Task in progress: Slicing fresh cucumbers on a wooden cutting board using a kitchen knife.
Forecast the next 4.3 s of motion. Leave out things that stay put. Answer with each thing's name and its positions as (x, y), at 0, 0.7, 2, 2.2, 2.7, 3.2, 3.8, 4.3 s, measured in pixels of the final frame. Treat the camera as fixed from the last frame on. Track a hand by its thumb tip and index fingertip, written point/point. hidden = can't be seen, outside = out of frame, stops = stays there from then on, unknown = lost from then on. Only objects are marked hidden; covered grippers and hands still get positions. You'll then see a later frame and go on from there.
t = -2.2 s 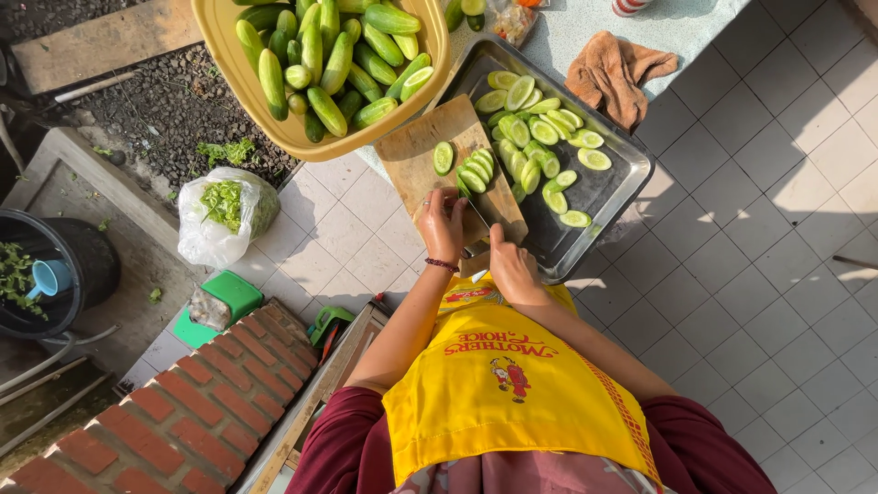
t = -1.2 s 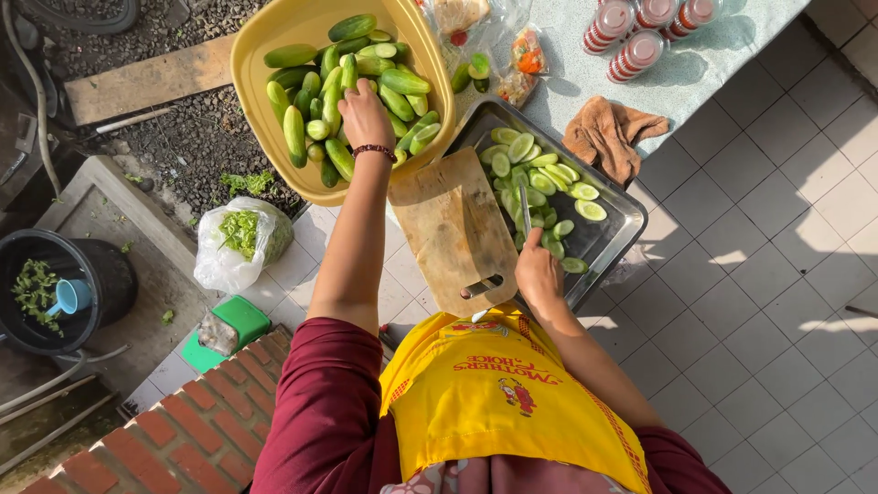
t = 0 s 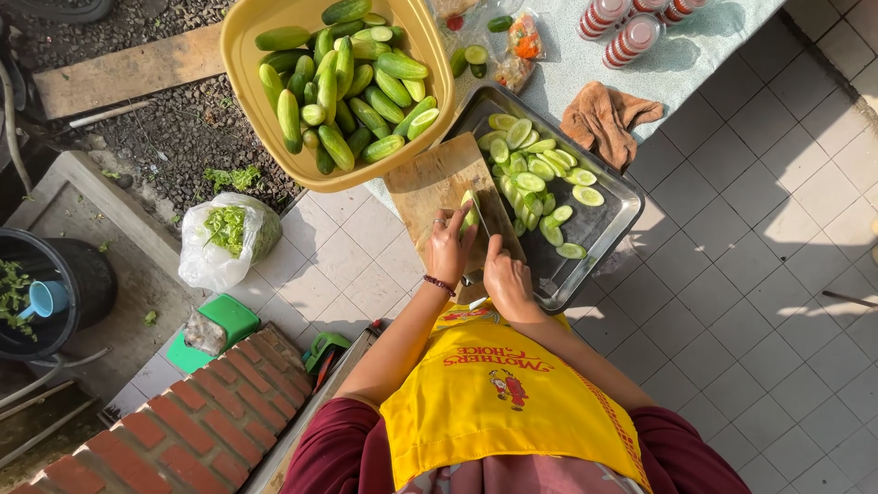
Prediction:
right hand: (498, 258)/(497, 242) (488, 240)/(490, 231) (488, 243)/(485, 227) (497, 256)/(496, 235) (505, 273)/(500, 251) (483, 243)/(479, 233) (496, 265)/(495, 246) (490, 262)/(490, 242)

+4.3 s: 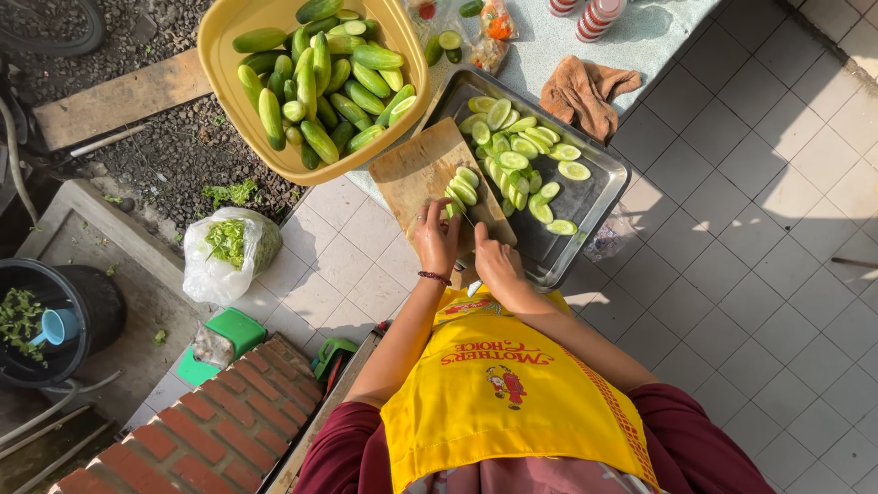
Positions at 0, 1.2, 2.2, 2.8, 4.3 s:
kitchen knife: (469, 218) (469, 229) (473, 235) (463, 220) (487, 201)
plump green cucumber: (377, 56) (377, 56) (377, 56) (377, 56) (397, 105)
left hand: (458, 218)/(451, 204) (456, 222)/(452, 210) (458, 218)/(452, 220) (453, 216)/(444, 215) (411, 115)/(389, 93)
right hand: (485, 249)/(483, 230) (492, 265)/(486, 245) (492, 268)/(490, 251) (483, 247)/(480, 230) (496, 232)/(502, 215)

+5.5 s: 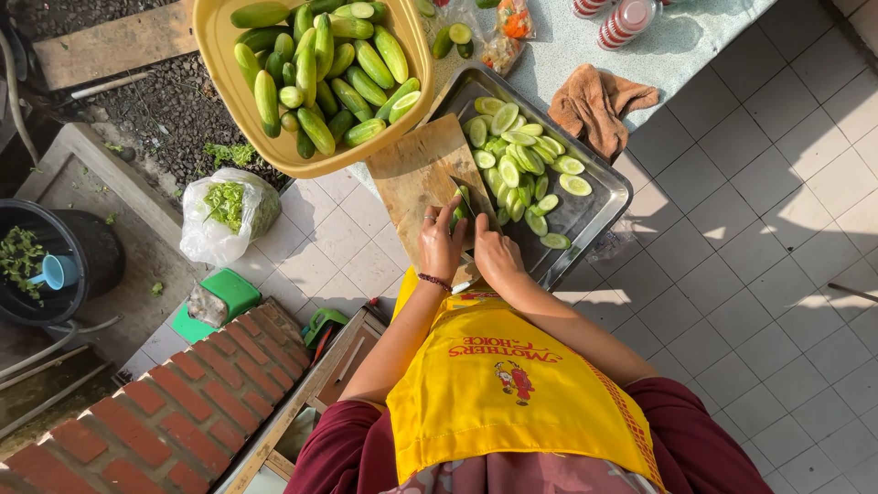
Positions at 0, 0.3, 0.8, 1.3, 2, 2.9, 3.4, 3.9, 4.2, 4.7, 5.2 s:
kitchen knife: (471, 203) (479, 226) (464, 208) (484, 207) (491, 87) (473, 217) (474, 219) (470, 220) (464, 210) (474, 227) (478, 233)
left hand: (462, 220)/(459, 199) (464, 219)/(458, 201) (460, 217)/(454, 201) (439, 215)/(434, 200) (451, 213)/(442, 200) (459, 213)/(452, 197) (458, 213)/(450, 199) (457, 212)/(451, 204) stops
right hand: (483, 243)/(483, 216) (500, 270)/(500, 242) (473, 232)/(476, 237) (497, 238)/(503, 227) (472, 130)/(496, 112) (479, 232)/(492, 248) (490, 250)/(488, 234) (490, 252)/(486, 232) (479, 238)/(476, 228) (496, 263)/(492, 243) (498, 265)/(495, 248)

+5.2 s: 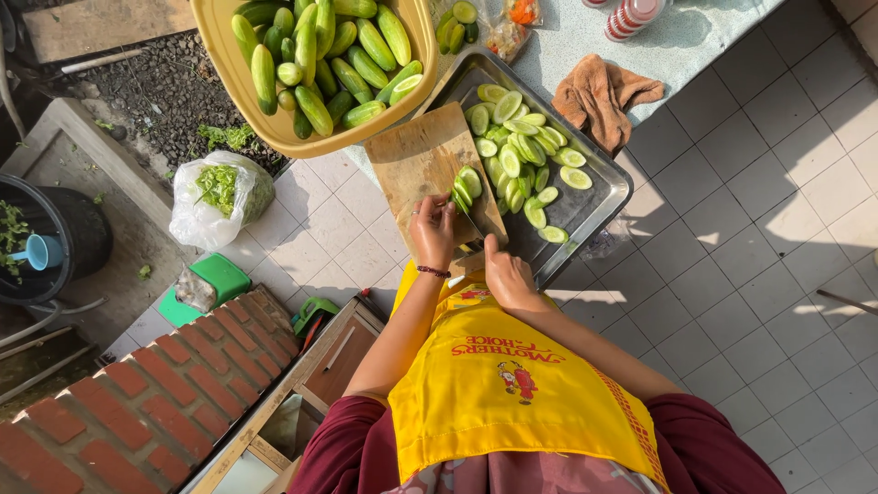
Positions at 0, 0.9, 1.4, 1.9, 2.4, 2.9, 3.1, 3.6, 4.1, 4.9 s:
kitchen knife: (475, 226) (469, 219) (472, 226) (509, 188) (514, 183) (506, 187) (518, 182) (488, 195) (476, 178) (473, 186)
plump green cucumber: (451, 204) (448, 203) (453, 204) (471, 143) hidden hidden hidden hidden hidden hidden
slender green cucumber: (398, 80) (398, 80) (398, 80) (398, 80) (398, 80) (416, 95) (423, 102) (469, 186) (468, 189) (464, 201)
left hand: (452, 204)/(449, 201) (455, 205)/(450, 205) (453, 204)/(447, 204) (476, 149)/(462, 144) (403, 82)/(399, 72) (398, 62)/(386, 53) (425, 103)/(411, 94) (473, 206)/(466, 178) (472, 206)/(470, 179) (472, 208)/(469, 189)
right hand: (494, 260)/(491, 242) (488, 253)/(486, 235) (489, 258)/(487, 242) (512, 224)/(521, 213) (515, 217)/(524, 209) (511, 223)/(518, 206) (523, 220)/(535, 210) (493, 237)/(499, 216) (478, 207)/(482, 195) (482, 221)/(486, 208)

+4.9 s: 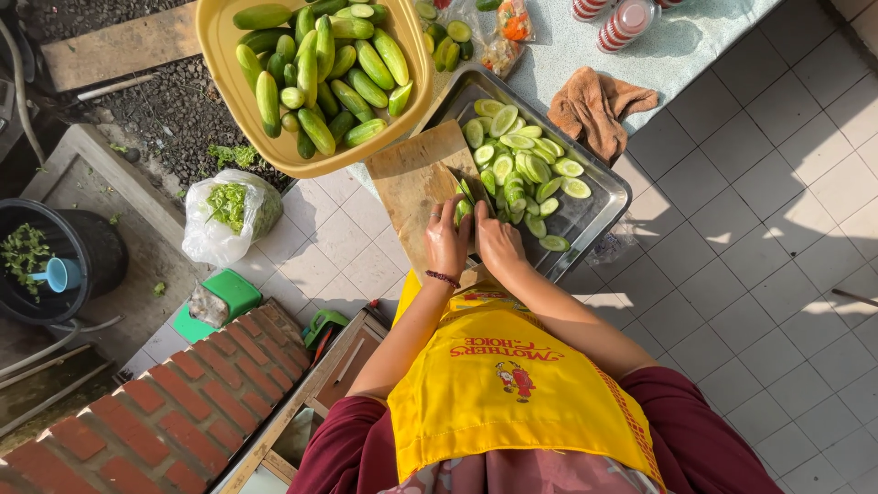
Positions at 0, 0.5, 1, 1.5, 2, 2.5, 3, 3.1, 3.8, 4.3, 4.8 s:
kitchen knife: (469, 195) (473, 210) (482, 230) (459, 196) (474, 223) (481, 237) (455, 203) (459, 208) (513, 192) (521, 189) (507, 198)
slender green cucumber: (461, 210) (452, 207) (450, 206) (449, 207) (451, 209) (446, 214) (447, 212) (447, 212) (463, 155) hidden hidden
small green cucumber: (368, 88) (368, 88) (368, 88) (368, 88) (368, 88) (368, 88) (368, 88) (368, 88) (368, 88) (368, 88) (396, 78)
left hand: (468, 217)/(465, 198) (460, 210)/(454, 195) (458, 211)/(453, 200) (458, 210)/(453, 200) (458, 217)/(454, 204) (455, 212)/(452, 208) (456, 212)/(453, 212) (454, 212)/(452, 211) (469, 152)/(466, 150) (370, 101)/(377, 90) (406, 99)/(393, 59)
right hand: (479, 229)/(484, 216) (489, 244)/(489, 222) (501, 265)/(503, 253) (472, 228)/(471, 208) (496, 262)/(492, 236) (501, 276)/(500, 249) (474, 238)/(470, 211) (479, 242)/(475, 217) (517, 230)/(526, 216) (516, 224)/(524, 220) (509, 233)/(519, 218)

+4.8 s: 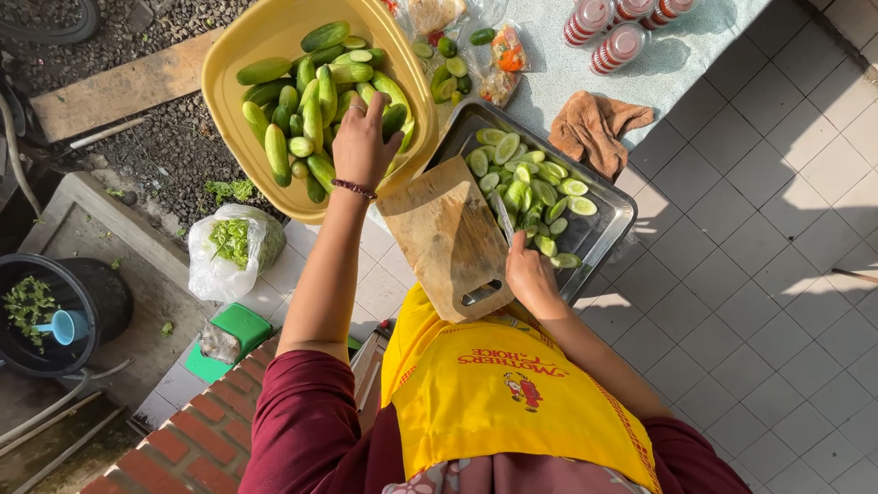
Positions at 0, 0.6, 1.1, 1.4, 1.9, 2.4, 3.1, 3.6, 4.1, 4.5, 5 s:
kitchen knife: (505, 221) (486, 226) (487, 226) (474, 211) (485, 235) (479, 228) (464, 214) (481, 246) (479, 242) (483, 249) (486, 255)
small green cucumber: (391, 122) (468, 219) (467, 220) (466, 222) (461, 227) (461, 227) (460, 231) (456, 231) (456, 231) (459, 235) (463, 236)
left hand: (400, 137)/(385, 102) (472, 234)/(466, 215) (472, 235)/(467, 213) (471, 235)/(466, 214) (470, 238)/(466, 221) (469, 235)/(464, 220) (464, 233)/(463, 222) (466, 233)/(459, 225) stops
right hand: (510, 255)/(518, 238) (502, 262)/(502, 235) (503, 260)/(503, 238) (479, 235)/(487, 243) (508, 271)/(507, 249) (495, 264)/(492, 235) (478, 250)/(479, 223) (505, 284)/(504, 260) (499, 270)/(498, 258) (507, 282)/(503, 268) (510, 290)/(504, 266)

